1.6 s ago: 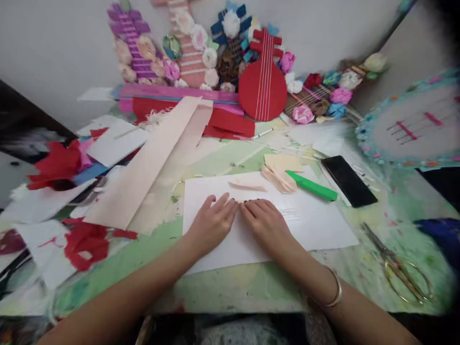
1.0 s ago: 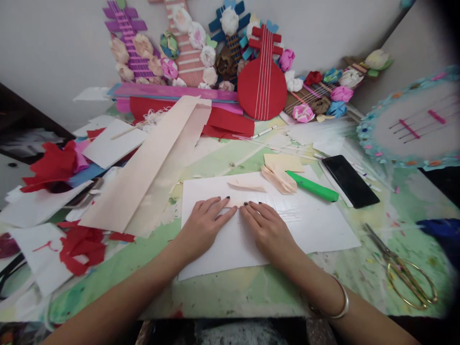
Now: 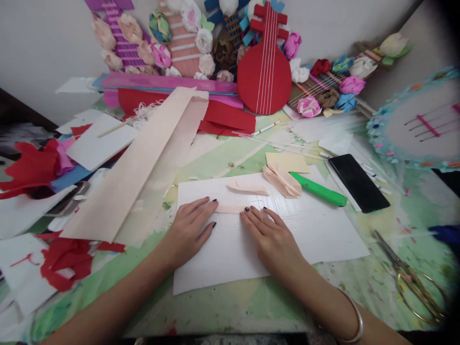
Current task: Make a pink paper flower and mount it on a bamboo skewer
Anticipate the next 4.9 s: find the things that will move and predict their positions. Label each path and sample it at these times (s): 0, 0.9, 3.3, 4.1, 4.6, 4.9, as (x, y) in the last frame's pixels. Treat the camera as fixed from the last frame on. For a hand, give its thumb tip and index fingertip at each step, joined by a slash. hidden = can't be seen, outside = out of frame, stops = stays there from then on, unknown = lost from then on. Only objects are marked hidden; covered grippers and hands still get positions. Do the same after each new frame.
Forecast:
folded pale pink paper strip: (231, 209) (246, 211) (236, 211) (234, 209) stops
left hand: (210, 223)/(220, 206) (230, 219)/(233, 212) (221, 213)/(222, 214) (217, 208)/(222, 207) stops
right hand: (260, 228)/(242, 214) (277, 232)/(261, 221) unknown

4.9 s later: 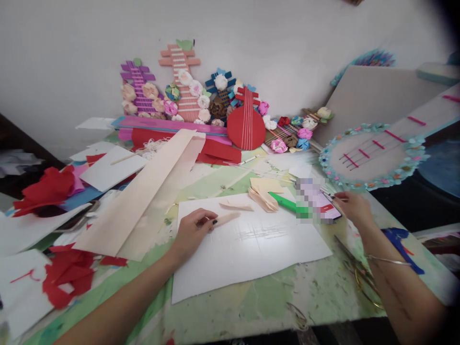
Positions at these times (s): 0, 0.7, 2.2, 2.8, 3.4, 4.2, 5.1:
folded pale pink paper strip: (226, 218) (224, 228) (226, 223) (237, 203) (236, 207) (235, 213) (238, 212)
left hand: (212, 219)/(217, 219) (222, 228)/(223, 227) (214, 222)/(213, 221) (222, 199)/(225, 198) (224, 200)/(228, 200) (227, 210)/(236, 197) (229, 211)/(234, 207)
right hand: (334, 196)/(333, 197) (231, 230)/(224, 233) (242, 224)/(237, 226) (254, 204)/(251, 204) (253, 207)/(248, 210) (246, 216)/(243, 215) (248, 217)/(243, 213)

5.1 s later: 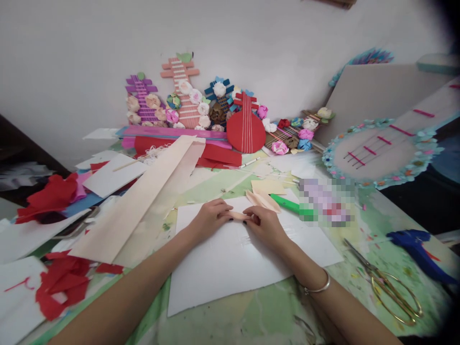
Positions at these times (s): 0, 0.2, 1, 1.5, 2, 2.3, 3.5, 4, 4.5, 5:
folded pale pink paper strip: (239, 216) (237, 217) (238, 216) (238, 218) (243, 223) (243, 226) (246, 229) (245, 230) (243, 231) (242, 227)
bunch of folded pale pink paper petals: (262, 201) (262, 201) (262, 201) (262, 201) (254, 201) (251, 203) (248, 216) (251, 213) (245, 227) hidden
left hand: (230, 214)/(234, 210) (230, 216)/(232, 211) (228, 216)/(232, 212) (227, 215)/(232, 214) (231, 217)/(232, 218) (232, 217)/(234, 220) (232, 219)/(235, 221) (231, 219)/(235, 221) (233, 216)/(241, 211) (236, 222)/(239, 222)
right hand: (250, 220)/(244, 216) (248, 220)/(244, 216) (250, 219)/(245, 216) (250, 219)/(245, 218) (266, 204)/(263, 203) (263, 206)/(259, 206) (264, 210)/(257, 208) (264, 211)/(260, 211) (254, 221)/(248, 221) (242, 226)/(242, 224)

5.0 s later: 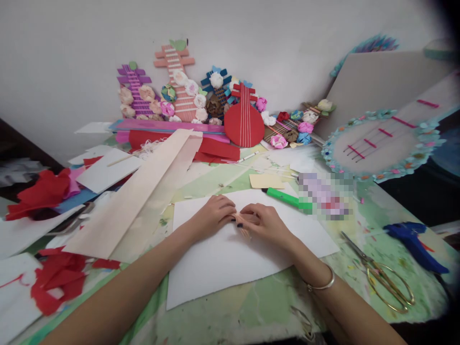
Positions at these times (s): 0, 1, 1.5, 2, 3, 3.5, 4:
folded pale pink paper strip: (239, 221) (231, 217) (230, 216) (231, 219) (231, 218) (226, 222) (224, 222)
left hand: (234, 216)/(237, 216) (224, 216)/(225, 218) (229, 221)/(229, 220) (224, 219)/(225, 220) (222, 220)/(221, 221) (202, 208)/(202, 203) unknown
right hand: (240, 220)/(240, 218) (241, 218)/(234, 214) (239, 220)/(229, 213) (241, 218)/(235, 218) (242, 218)/(235, 214) (237, 223)/(234, 225) (236, 222)/(233, 225)

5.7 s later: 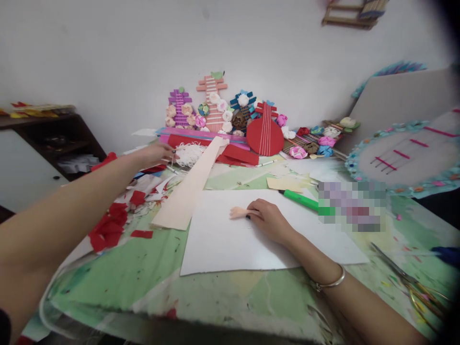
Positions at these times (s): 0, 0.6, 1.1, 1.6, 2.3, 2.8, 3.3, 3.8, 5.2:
folded pale pink paper strip: (241, 213) (241, 212) (240, 213) (240, 213) (240, 213) (240, 213) (241, 214) (244, 209) (251, 207)
long pale pink crepe paper sheet: (193, 184) (193, 184) (192, 183) (183, 168) (165, 156) (168, 163) stops
short white string: hidden (178, 139) (183, 225) (183, 225) (183, 225) hidden hidden hidden hidden
short white string: hidden hidden hidden hidden hidden hidden (213, 162) (257, 174) (247, 214)

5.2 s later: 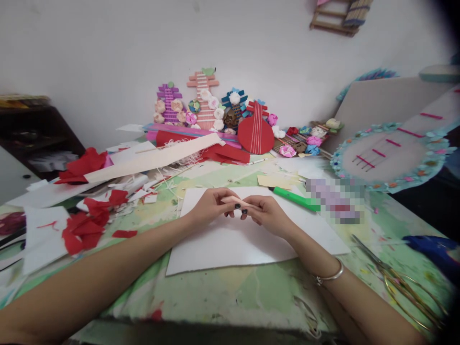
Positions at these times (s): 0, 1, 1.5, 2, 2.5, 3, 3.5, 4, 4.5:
folded pale pink paper strip: (241, 203) (243, 195) (236, 206) (235, 208) (237, 211) (246, 200) (253, 185) (251, 186) (231, 227)
short white string: (236, 210) (236, 202) (238, 198) (244, 219) (240, 202) (250, 202) (250, 198) (245, 199) (234, 211)
left hand: (240, 205)/(241, 204) (232, 209)/(246, 197) (238, 209)/(244, 193) (244, 217)/(252, 200) (238, 218)/(252, 194) (242, 218)/(259, 207) (243, 207)/(244, 203) (235, 198)/(240, 192) (233, 193)/(237, 191)
right hand: (243, 207)/(238, 212) (250, 198)/(248, 201) (244, 208)/(246, 208) (245, 209)/(246, 209) (247, 212)/(243, 204) (250, 199)/(251, 203) (259, 191)/(260, 191) (259, 194)/(261, 194) (241, 226)/(241, 226)

